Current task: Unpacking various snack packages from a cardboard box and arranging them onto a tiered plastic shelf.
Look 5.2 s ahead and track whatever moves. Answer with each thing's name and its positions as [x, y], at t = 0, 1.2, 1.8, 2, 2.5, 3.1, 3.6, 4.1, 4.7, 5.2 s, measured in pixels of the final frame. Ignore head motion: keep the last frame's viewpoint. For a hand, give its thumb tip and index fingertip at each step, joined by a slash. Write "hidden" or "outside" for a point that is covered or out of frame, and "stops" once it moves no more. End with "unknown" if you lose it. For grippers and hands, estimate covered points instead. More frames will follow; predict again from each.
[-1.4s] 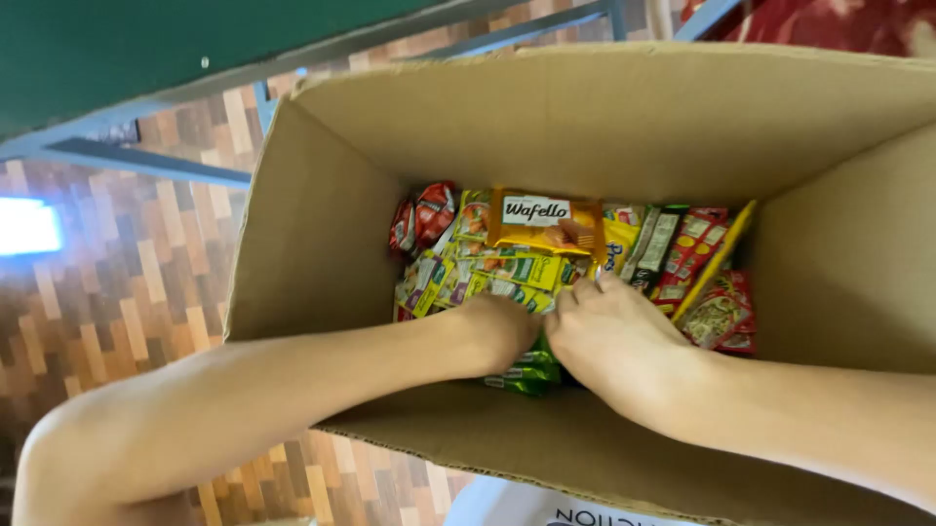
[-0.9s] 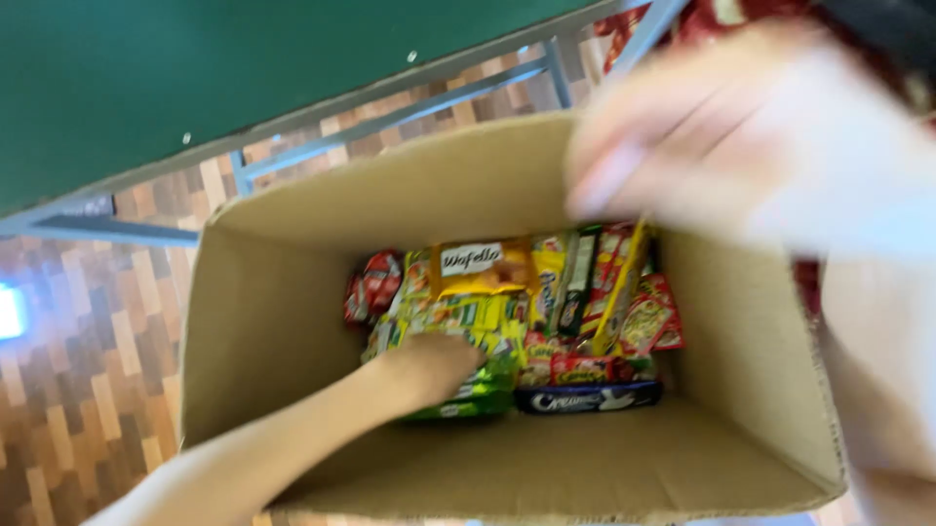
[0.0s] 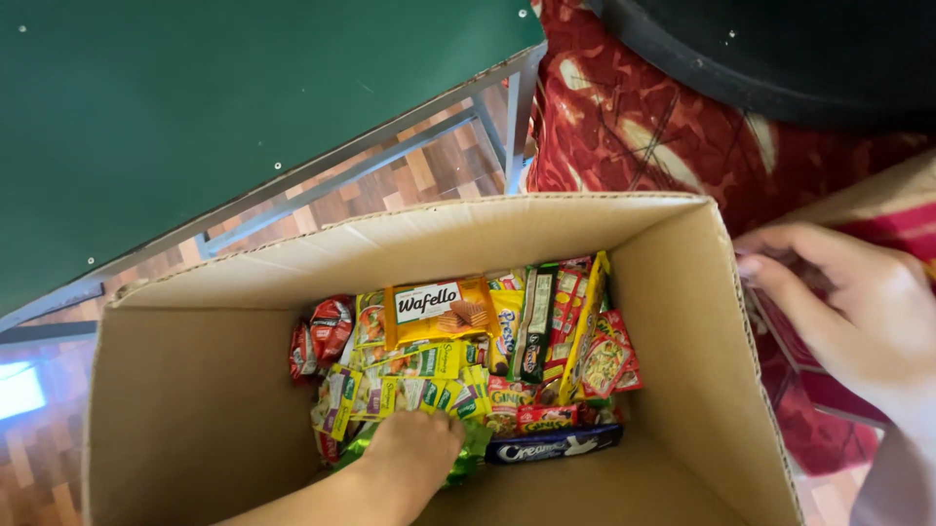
stack of green Wafello packs: [446, 446] [484, 459] [476, 498] [507, 490] [545, 339] [531, 345] [494, 291] [489, 318] [375, 399] hidden
left hand: [422, 462]/[445, 424] [459, 506]/[429, 423] outside outside [452, 379]/[455, 345] [463, 382]/[456, 343] [332, 367]/[273, 319] [414, 381]/[377, 198] [281, 364]/[286, 333] unknown
right hand: [748, 265]/[742, 245] [521, 467]/[478, 336] [519, 478]/[478, 419] [556, 483]/[514, 420] [567, 349]/[551, 288] [553, 361]/[546, 316] [554, 326]/[551, 208] [573, 268]/[612, 135] [404, 330]/[394, 263] unknown

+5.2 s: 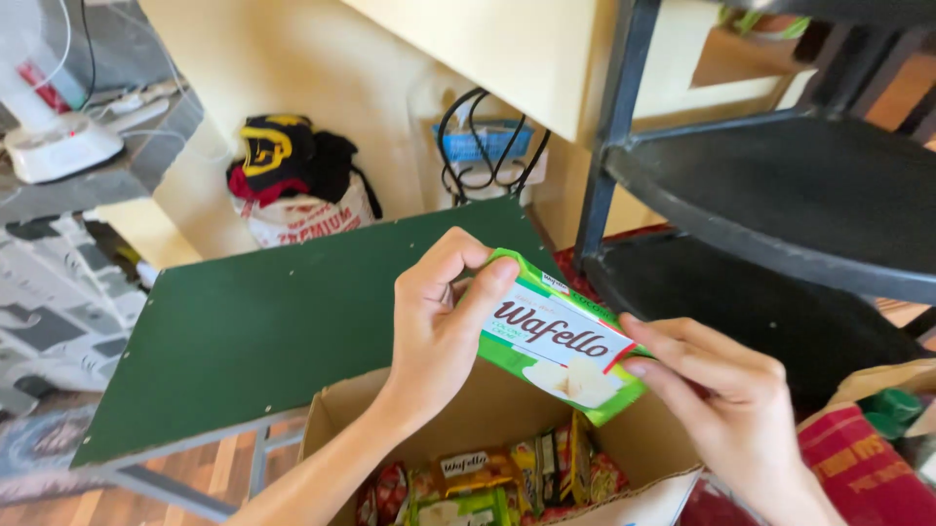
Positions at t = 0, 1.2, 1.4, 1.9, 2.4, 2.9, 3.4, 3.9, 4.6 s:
stack of green Wafello packs: [556, 336] outside outside outside outside outside outside outside outside
left hand: [510, 268]/[501, 288] outside outside outside outside outside outside outside outside
right hand: [635, 365]/[627, 322] outside outside outside outside outside outside outside outside

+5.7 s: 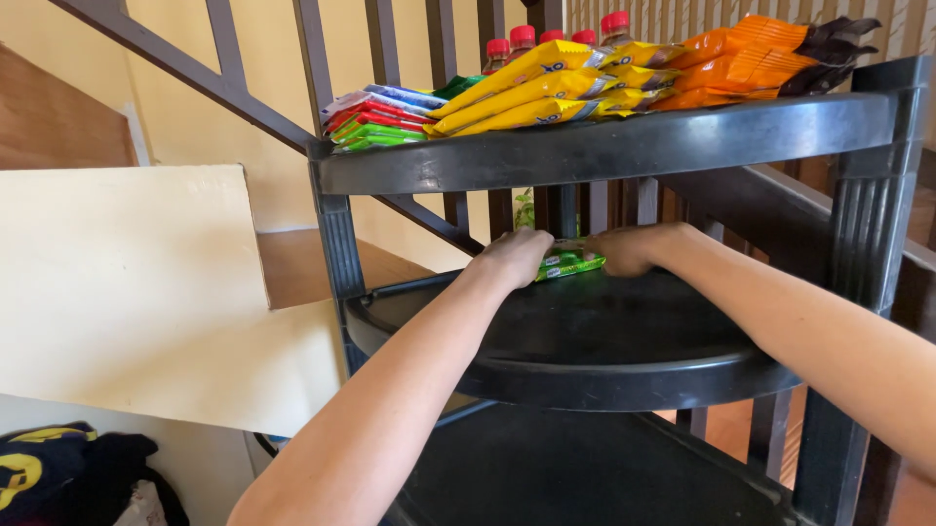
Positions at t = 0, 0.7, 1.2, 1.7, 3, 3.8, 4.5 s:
stack of green Wafello packs: [567, 262] [570, 263] [569, 285] [565, 357] hidden hidden hidden
left hand: [522, 263]/[544, 255] [517, 265]/[542, 254] [566, 289]/[561, 274] outside outside outside outside
right hand: [610, 271]/[585, 261] [608, 275]/[577, 249] [574, 286]/[569, 273] outside outside outside unknown

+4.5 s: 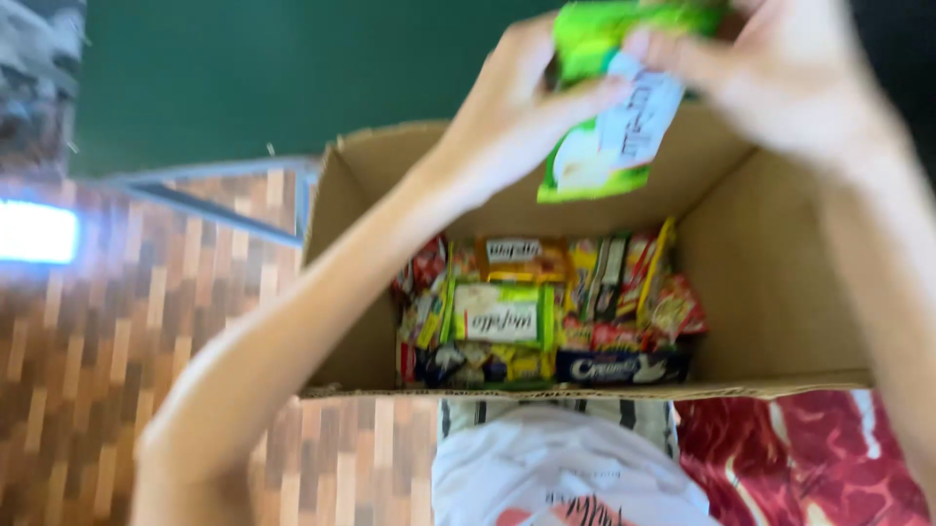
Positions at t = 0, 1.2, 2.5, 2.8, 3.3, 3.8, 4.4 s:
green Wafello pack: [617, 99] [665, 185] [666, 199] [672, 201] [685, 123] [684, 47] [677, 57]
left hand: [627, 94]/[616, 53] [612, 126]/[630, 82] [631, 166]/[630, 119] [626, 142]/[635, 118] [596, 113]/[590, 5] [570, 96]/[545, 15] [531, 57]/[526, 77]

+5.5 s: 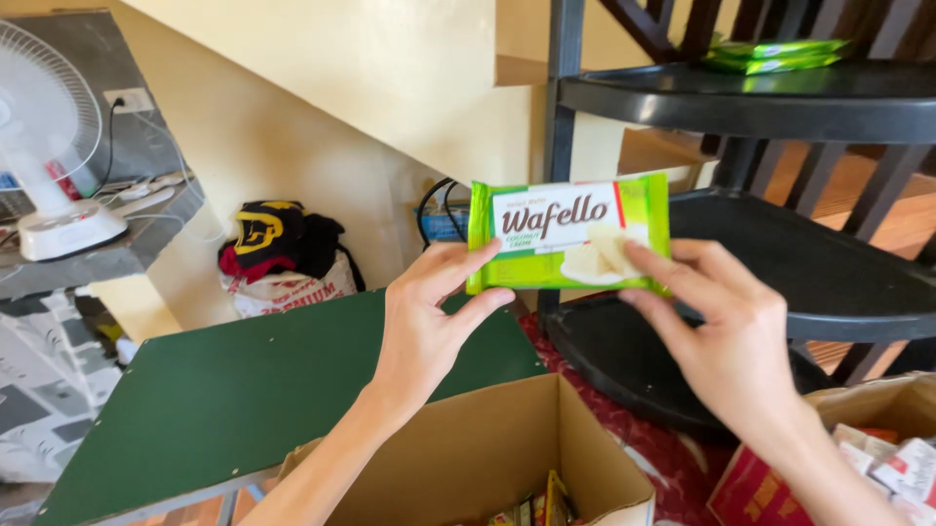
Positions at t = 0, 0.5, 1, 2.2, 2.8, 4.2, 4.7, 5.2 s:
stack of green Wafello packs: [775, 56] [775, 56] [775, 56] [775, 56] [775, 56] [717, 83] [738, 73] [730, 34]
green Wafello pack: [569, 234] [741, 21] [772, 4] [732, 51] [713, 69] [706, 90] [728, 79] [731, 67]
left hand: [508, 298]/[497, 241] [649, 116]/[637, 62] [706, 55]/[694, 27] [696, 67]/[684, 62] [675, 97]/[668, 83] [650, 114]/[676, 96] [707, 91]/[706, 75] [684, 89]/[678, 91]
right hand: [630, 295]/[633, 245] [840, 81]/[838, 24] [849, 31]/outside [783, 53]/[786, 49] [755, 88]/[748, 74] [750, 113]/[730, 95] [746, 105]/[747, 98] [689, 111]/[702, 97]

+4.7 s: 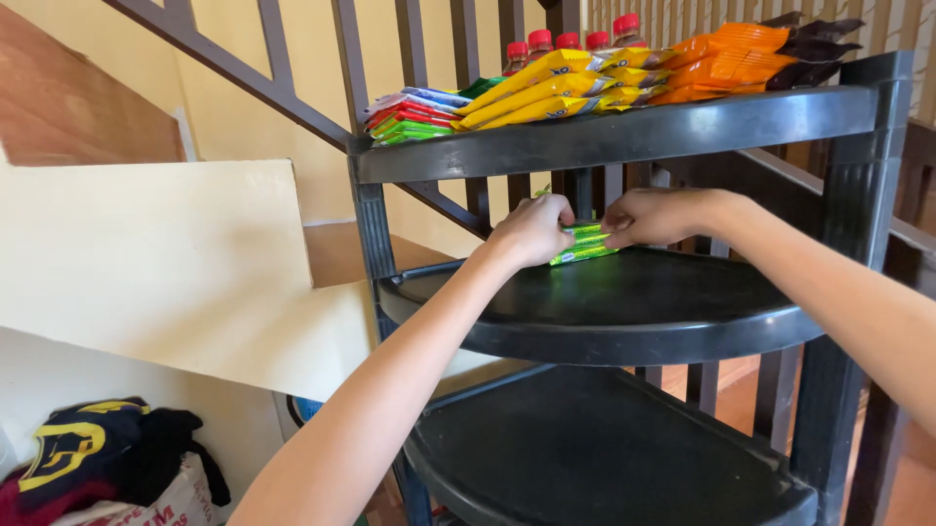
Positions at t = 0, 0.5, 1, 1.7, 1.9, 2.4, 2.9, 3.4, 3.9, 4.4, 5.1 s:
stack of green Wafello packs: [585, 248] [527, 319] [527, 319] hidden hidden hidden hidden hidden hidden hidden hidden
green Wafello pack: [585, 231] [571, 261] [525, 363] hidden hidden hidden hidden hidden hidden hidden hidden
left hand: [569, 240]/[566, 222] [526, 287]/[522, 284] outside outside outside outside outside outside outside outside outside
right hand: [608, 247]/[609, 236] [533, 313]/[547, 290] outside outside outside outside outside outside outside outside outside

